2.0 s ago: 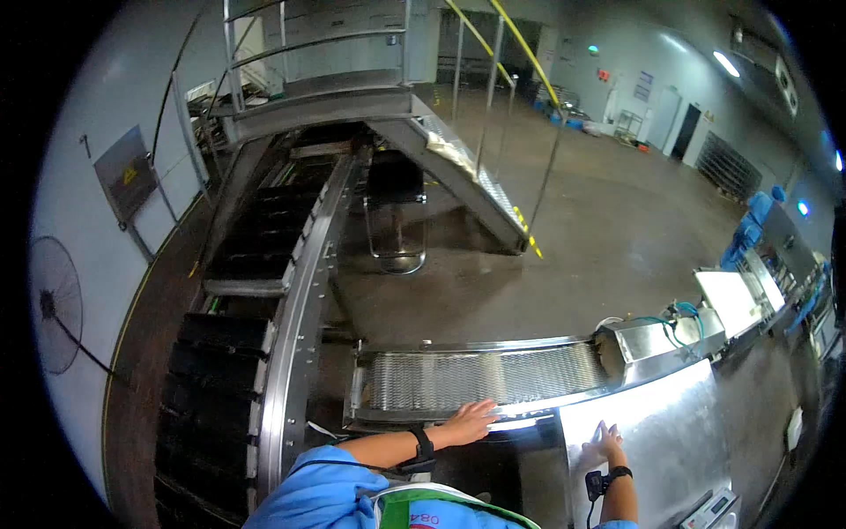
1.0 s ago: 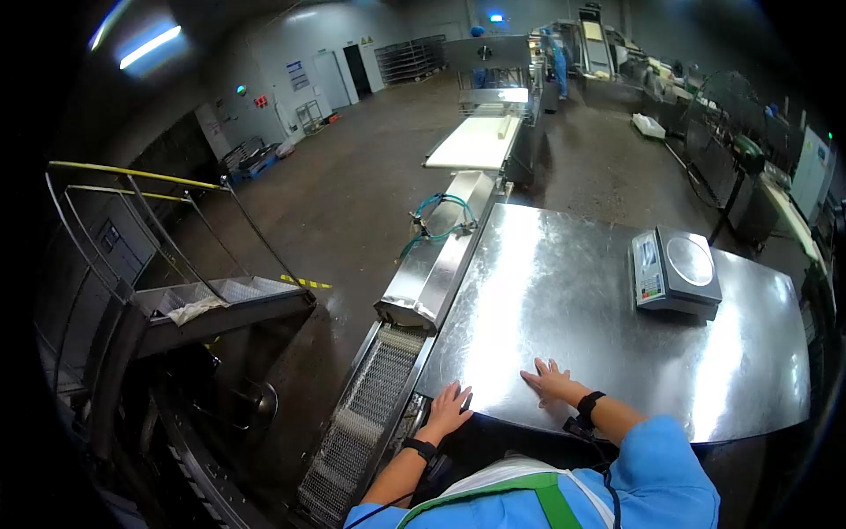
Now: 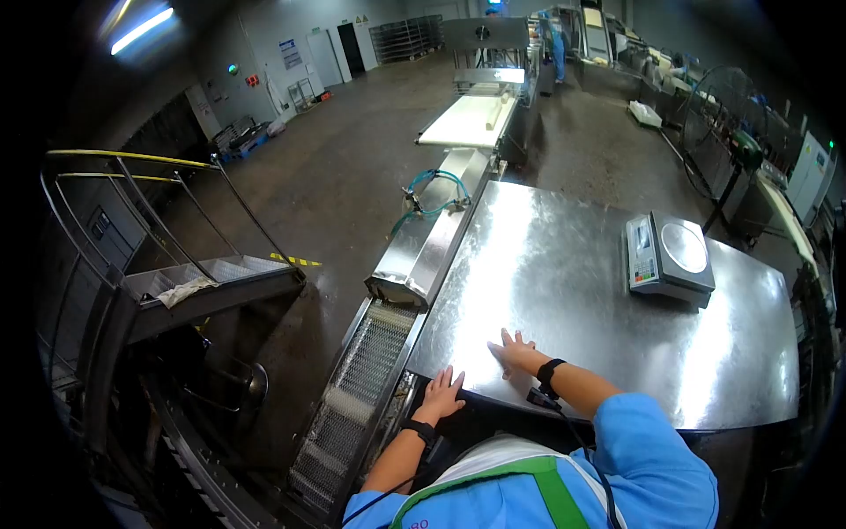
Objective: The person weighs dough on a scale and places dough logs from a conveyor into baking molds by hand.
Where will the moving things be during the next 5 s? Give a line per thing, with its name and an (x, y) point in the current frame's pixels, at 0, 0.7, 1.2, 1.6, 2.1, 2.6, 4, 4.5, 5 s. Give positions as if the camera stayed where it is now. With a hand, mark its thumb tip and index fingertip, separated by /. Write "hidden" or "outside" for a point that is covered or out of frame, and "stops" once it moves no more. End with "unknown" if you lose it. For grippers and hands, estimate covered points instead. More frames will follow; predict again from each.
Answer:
right hand: (509, 376)/(491, 342) (511, 372)/(491, 343) (511, 380)/(486, 343) (511, 379)/(484, 342) (509, 378)/(482, 341) (490, 372)/(464, 350) (465, 321)/(464, 296) (489, 361)/(482, 334) (447, 368)/(432, 337)

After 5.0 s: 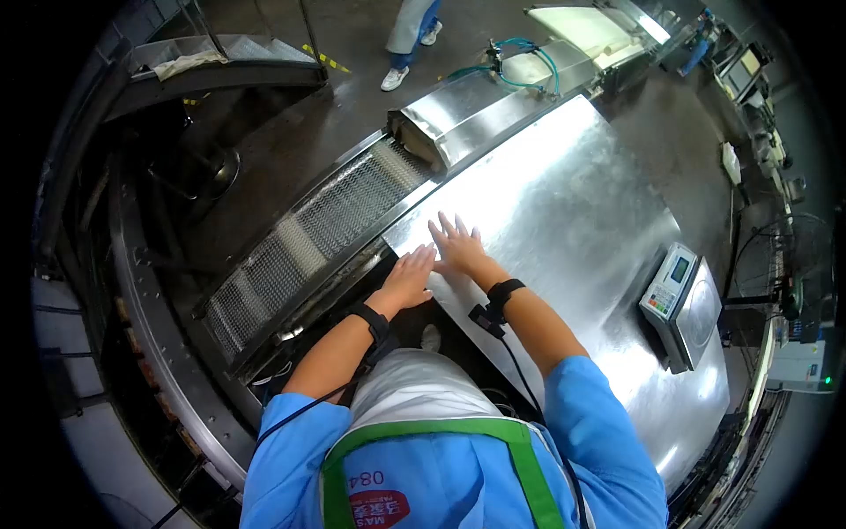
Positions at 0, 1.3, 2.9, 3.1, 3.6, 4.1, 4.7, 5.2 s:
pale dough log: hidden (398, 160) (762, 289) (755, 309) (700, 325) (696, 328) (691, 313) (686, 274)
left hand: (429, 291)/(432, 249) (297, 326)/(292, 306) (428, 315)/(438, 305) (476, 321)/(483, 313) (510, 324)/(515, 315) (499, 325)/(503, 316) (427, 269)/(429, 253) (360, 306)/(360, 288)
right hand: (431, 266)/(433, 221) (439, 224)/(439, 203) (753, 295)/(764, 295) (743, 311)/(754, 320) (711, 305)/(714, 315) (720, 336)/(727, 334) (696, 332)/(701, 325) (668, 269)/(672, 252)

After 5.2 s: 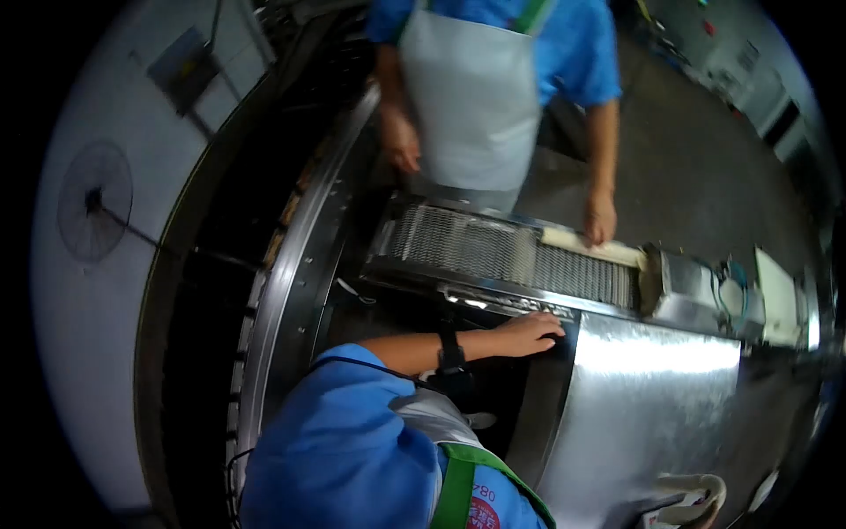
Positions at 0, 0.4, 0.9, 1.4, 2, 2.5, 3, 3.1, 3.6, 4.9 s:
pale dough log: (711, 492) (649, 333) (232, 164) (242, 266) (251, 261) stops
pale dough log: hidden hidden hidden hidden (495, 188) (582, 234) (419, 156) (346, 153) (264, 235) (264, 235)
left hand: (548, 343)/(558, 333) (391, 301)/(396, 286) (252, 316)/(239, 301) (245, 269)/(254, 274) (259, 254)/(268, 253) (267, 256)/(275, 255) (270, 260)/(265, 281) (270, 261)/(266, 280) (269, 262)/(263, 279) (273, 271)/(268, 272)
right hand: (701, 485)/(708, 479) (669, 345)/(669, 329) (225, 172)/(233, 163) (272, 285)/(268, 269) (300, 246)/(293, 236) (558, 252)/(556, 240) (505, 132)/(515, 108) (439, 102)/(452, 78) (306, 225)/(300, 219) (570, 309)/(578, 312)

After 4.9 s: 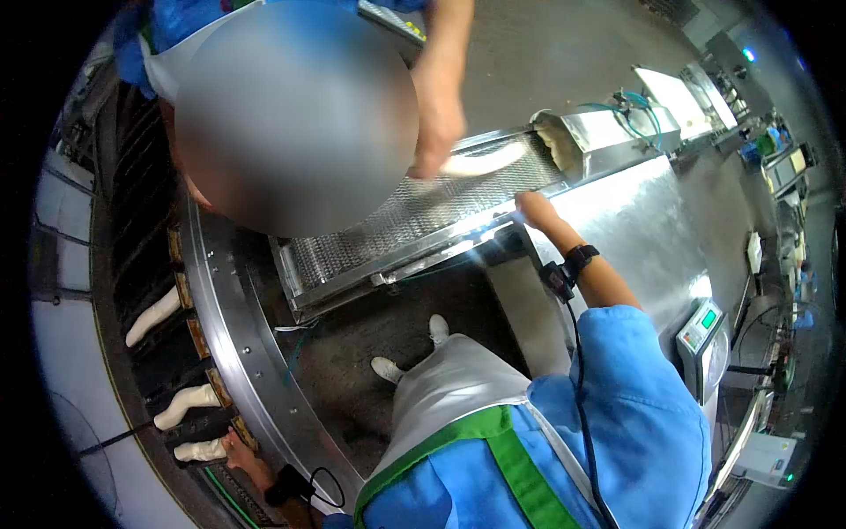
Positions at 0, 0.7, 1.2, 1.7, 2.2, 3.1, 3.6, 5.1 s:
pale dough log: hidden hidden (549, 152) (549, 178) (488, 179) (211, 498) stops
left hand: (226, 433)/(224, 436) (231, 453)/(233, 461) (235, 462)/(233, 465) (239, 456)/(231, 460) (236, 461)/(224, 465) (179, 401)/(171, 390) (199, 257)/(190, 247) (193, 264)/(174, 255)
right hand: (512, 212)/(520, 208) (541, 211)/(548, 206) (535, 204)/(544, 201) (556, 187)/(547, 165) (547, 128)/(547, 84) (205, 310)/(200, 308) (331, 182)/(329, 179) (467, 113)/(460, 104)

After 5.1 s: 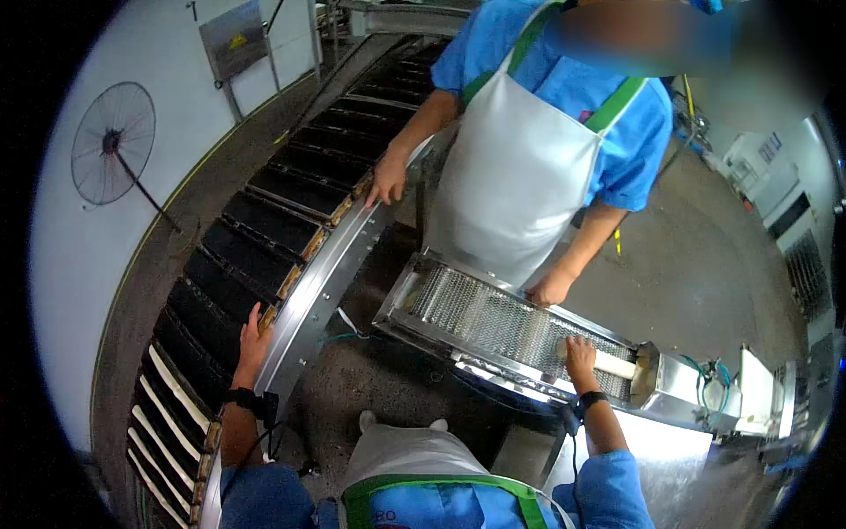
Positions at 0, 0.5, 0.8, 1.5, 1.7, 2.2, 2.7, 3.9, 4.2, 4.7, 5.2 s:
pale dough log: (605, 361) (580, 318) (420, 217) (266, 247) (273, 246) (278, 224) stops
pale dough log: hidden hidden hidden hidden hidden hidden hidden (632, 301) (627, 325) (583, 225) (277, 157)
left hand: (270, 329)/(257, 304) (258, 302)/(254, 292) (263, 275)/(265, 269) (280, 266)/(291, 264) (283, 258)/(297, 257) (297, 240)/(311, 242) (296, 239)/(283, 243) (283, 244)/(276, 249) (288, 233)/(292, 248) (287, 232)/(284, 246) (288, 231)/(279, 245)
right hand: (570, 353)/(570, 341) (594, 303)/(606, 278) (470, 184)/(495, 145) (301, 274)/(296, 269) (311, 274)/(307, 268) (478, 283)/(479, 275) (575, 342)/(577, 340) (614, 320)/(622, 304) (614, 322)/(619, 316) (617, 214)/(625, 198) (343, 174)/(343, 159)

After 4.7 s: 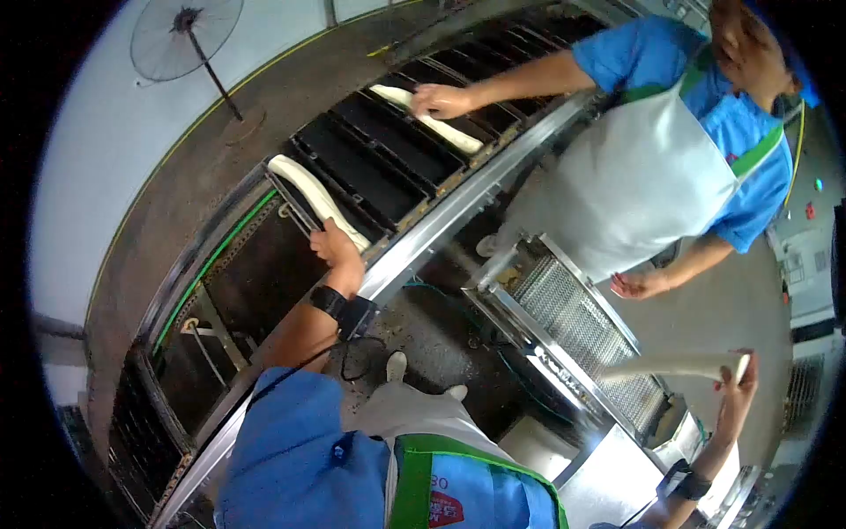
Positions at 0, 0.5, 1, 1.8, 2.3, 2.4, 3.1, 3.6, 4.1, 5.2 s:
pale dough log: (687, 365) (328, 141) (326, 140) (336, 145) (363, 173) stops
pale dough log: hidden hidden hidden hidden hidden hidden hidden hidden (691, 351) (465, 105)
left hand: (328, 219)/(322, 231) (329, 223)/(316, 232) (329, 224)/(318, 231) (333, 217)/(320, 228) (335, 216)/(331, 224) (335, 218)/(334, 222) (301, 226)/(284, 227) (293, 246)/(271, 253) (351, 199)/(338, 194) (411, 184)/(400, 175)
right hand: (721, 371)/(735, 350) (423, 180)/(427, 156) (381, 186)/(379, 165) (391, 194)/(370, 170) (490, 259)/(484, 242) (530, 287)/(528, 271) (645, 400)/(649, 399) (679, 390)/(683, 380) (683, 349)/(685, 344) (528, 157)/(512, 124)

